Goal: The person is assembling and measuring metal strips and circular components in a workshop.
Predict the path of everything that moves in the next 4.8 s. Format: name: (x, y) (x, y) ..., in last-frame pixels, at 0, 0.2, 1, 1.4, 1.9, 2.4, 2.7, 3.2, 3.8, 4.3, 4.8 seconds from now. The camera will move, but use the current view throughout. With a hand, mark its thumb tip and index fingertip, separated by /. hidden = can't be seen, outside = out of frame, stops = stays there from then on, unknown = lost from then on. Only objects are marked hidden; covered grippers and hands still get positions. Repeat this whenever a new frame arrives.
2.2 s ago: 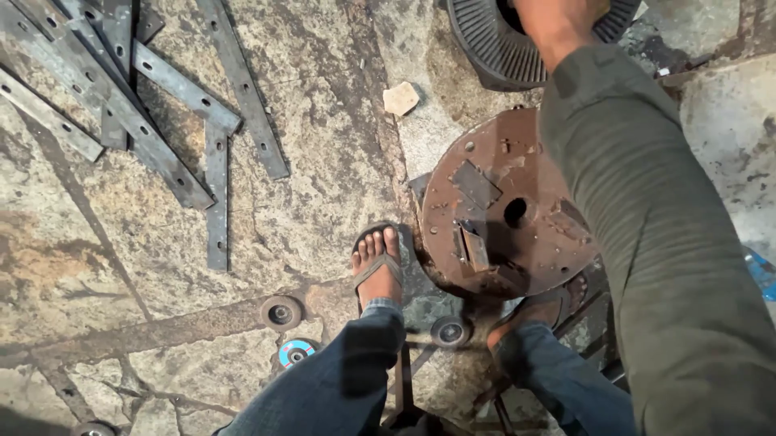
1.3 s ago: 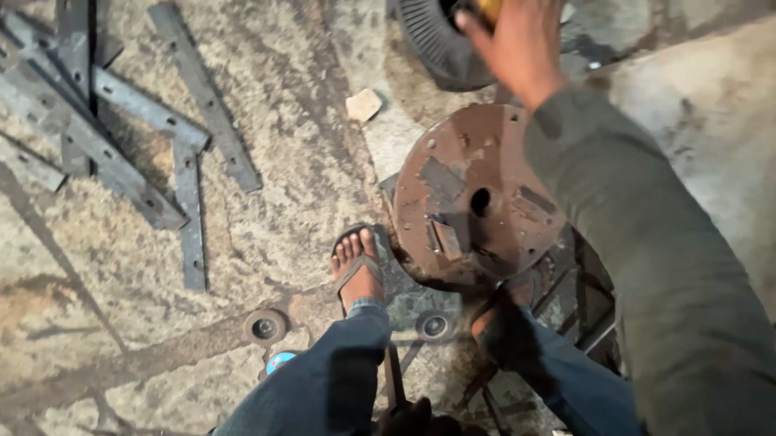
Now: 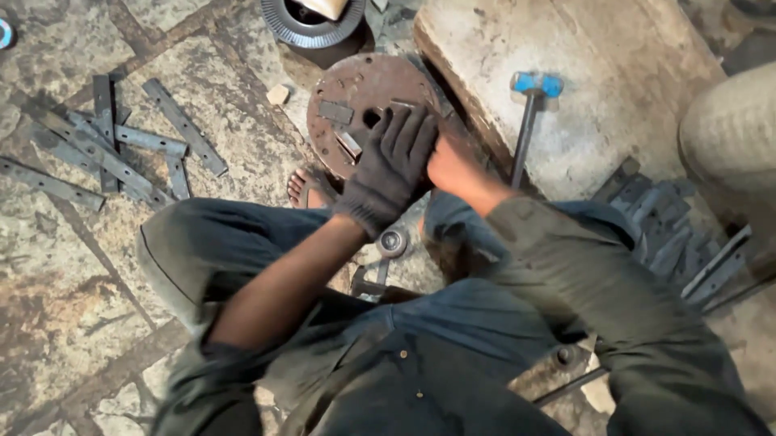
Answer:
left hand: (434, 175)/(431, 120) (446, 185)/(450, 146) (494, 258)/(530, 219) (494, 249)/(529, 227) (566, 338)/(601, 309) (506, 233)/(528, 215) (476, 146)/(470, 127) (337, 69)/(325, 75) (374, 121)/(362, 101) (474, 118)/(468, 101) (459, 148)/(450, 143)
right hand: (427, 147)/(425, 117) (416, 151)/(415, 120) (473, 72)/(494, 69) (456, 102)/(466, 69) (461, 128)/(474, 91) (408, 171)/(399, 133) (375, 199)/(353, 183) (300, 329)/(296, 332) (315, 358)/(278, 348) (464, 158)/(467, 135) (460, 176)/(456, 133)

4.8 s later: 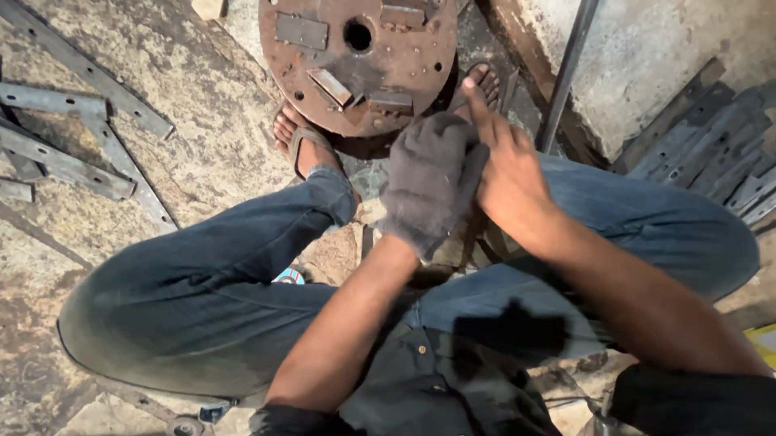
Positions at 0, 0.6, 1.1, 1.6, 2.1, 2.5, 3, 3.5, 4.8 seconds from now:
left hand: (482, 153)/(467, 143) (490, 159)/(475, 153) (484, 167)/(476, 163) (482, 188)/(499, 164) (505, 192)/(510, 153) (506, 196)/(483, 176) (509, 179)/(491, 159) (513, 172)/(497, 159) (512, 170)/(485, 153)
right hand: (481, 168)/(470, 112) (472, 165)/(466, 115) (459, 192)/(454, 152) (464, 210)/(456, 193) (476, 202)/(468, 171) (489, 192)/(454, 132) (500, 191)/(472, 147) (499, 171)/(484, 100) (487, 185)/(474, 133)

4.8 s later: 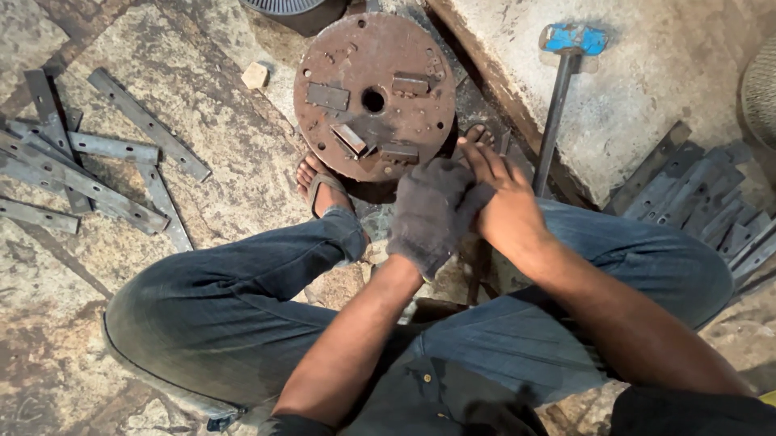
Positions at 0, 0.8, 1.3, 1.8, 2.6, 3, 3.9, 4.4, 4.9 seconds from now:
left hand: (492, 189)/(470, 177) (520, 198)/(493, 160) (511, 194)/(488, 178) (508, 191)/(476, 159) (507, 183)/(487, 163) (520, 190)/(480, 152) (501, 185)/(481, 171) (473, 194)/(473, 186) (477, 221)/(483, 202)
right hand: (476, 208)/(463, 163) (471, 183)/(456, 148) (482, 188)/(465, 147) (478, 193)/(469, 136) (468, 174)/(458, 131) (468, 163)/(454, 129) (460, 185)/(481, 124) (439, 204)/(455, 155) (439, 228)/(436, 188)

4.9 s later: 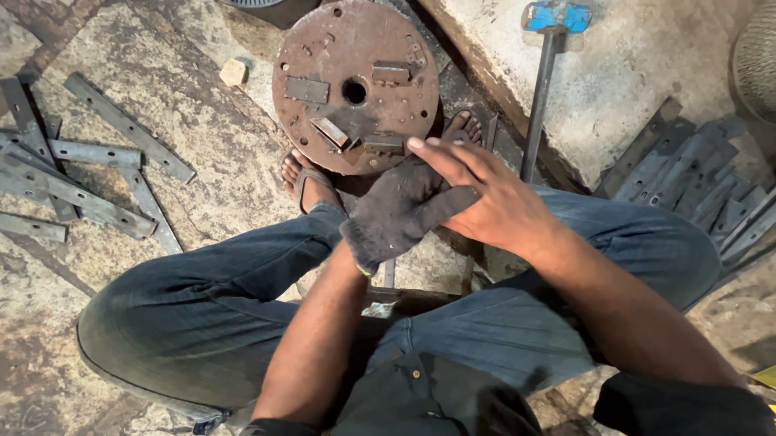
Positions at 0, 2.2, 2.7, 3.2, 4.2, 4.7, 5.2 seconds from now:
rusty metal rod: (490, 136) hidden hidden hidden (623, 119) (608, 160) (538, 129)
left hand: (460, 210)/(467, 190) (373, 96)/(388, 89) (433, 173)/(426, 150) (405, 200)/(383, 182) (556, 213)/(551, 201) (531, 191)/(543, 201) (499, 167)/(513, 179)
right hand: (424, 219)/(417, 178) (477, 139)/(492, 131) (392, 122)/(399, 111) (389, 75)/(390, 72) (604, 151)/(625, 123) (590, 162)/(610, 133) outside

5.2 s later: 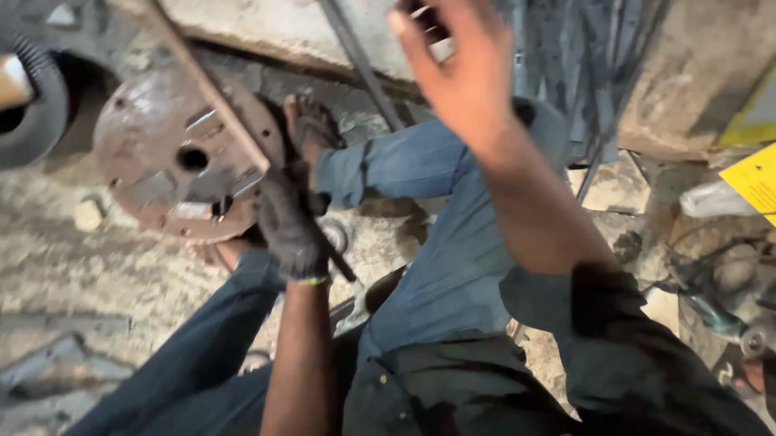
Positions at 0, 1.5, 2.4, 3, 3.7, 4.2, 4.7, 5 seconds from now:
rusty metal rod: (242, 136) (225, 140) (260, 188) (288, 194) (291, 204) (295, 215) (287, 208) (281, 208)
grey metal strip with holes: hidden outside (291, 160) (284, 171) (293, 178) (292, 182) (287, 179) (289, 167)
left hand: (268, 178)/(303, 171) (232, 159)/(263, 145) (242, 177)/(252, 158) (248, 171)/(265, 153) (249, 173)/(265, 158) (244, 175)/(254, 152) (247, 173)/(244, 148) (243, 170)/(244, 150)
right hand: (406, 19)/outside outside (301, 186)/(308, 179) (293, 191)/(298, 181) (297, 191)/(301, 180) (294, 190)/(297, 179) (290, 194)/(293, 180) (283, 188)/(289, 169)

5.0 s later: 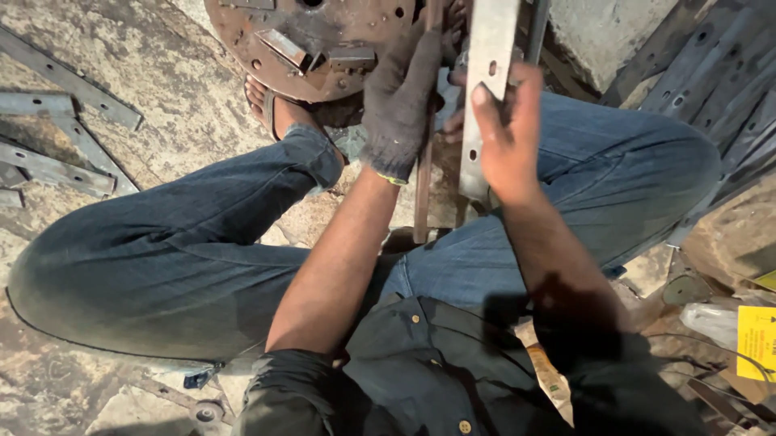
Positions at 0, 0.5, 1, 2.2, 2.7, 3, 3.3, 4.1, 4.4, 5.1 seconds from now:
rusty metal rod: (428, 109) (429, 107) (443, 111) (436, 118) (439, 107) (434, 103) (454, 98) (441, 108) (442, 97) (281, 32)
grey metal strip with holes: (487, 73) (483, 73) (469, 81) (464, 84) (464, 76) (496, 67) (477, 67) (460, 82) (462, 75) outside
left hand: (431, 45)/(433, 26) (432, 45)/(438, 31) (445, 55)/(448, 35) (435, 56)/(446, 39) (430, 53)/(444, 43) (424, 52)/(441, 50) (451, 62)/(451, 42) (447, 52)/(451, 43) (449, 49)/(439, 24) outside
right hand: (469, 90)/(480, 74) (477, 89)/(484, 72) (468, 95)/(476, 80) (459, 94)/(468, 79) (462, 92)/(472, 72) (486, 84)/(490, 63) (476, 89)/(466, 70) (469, 85)/(473, 51) (457, 84)/(474, 34) outside

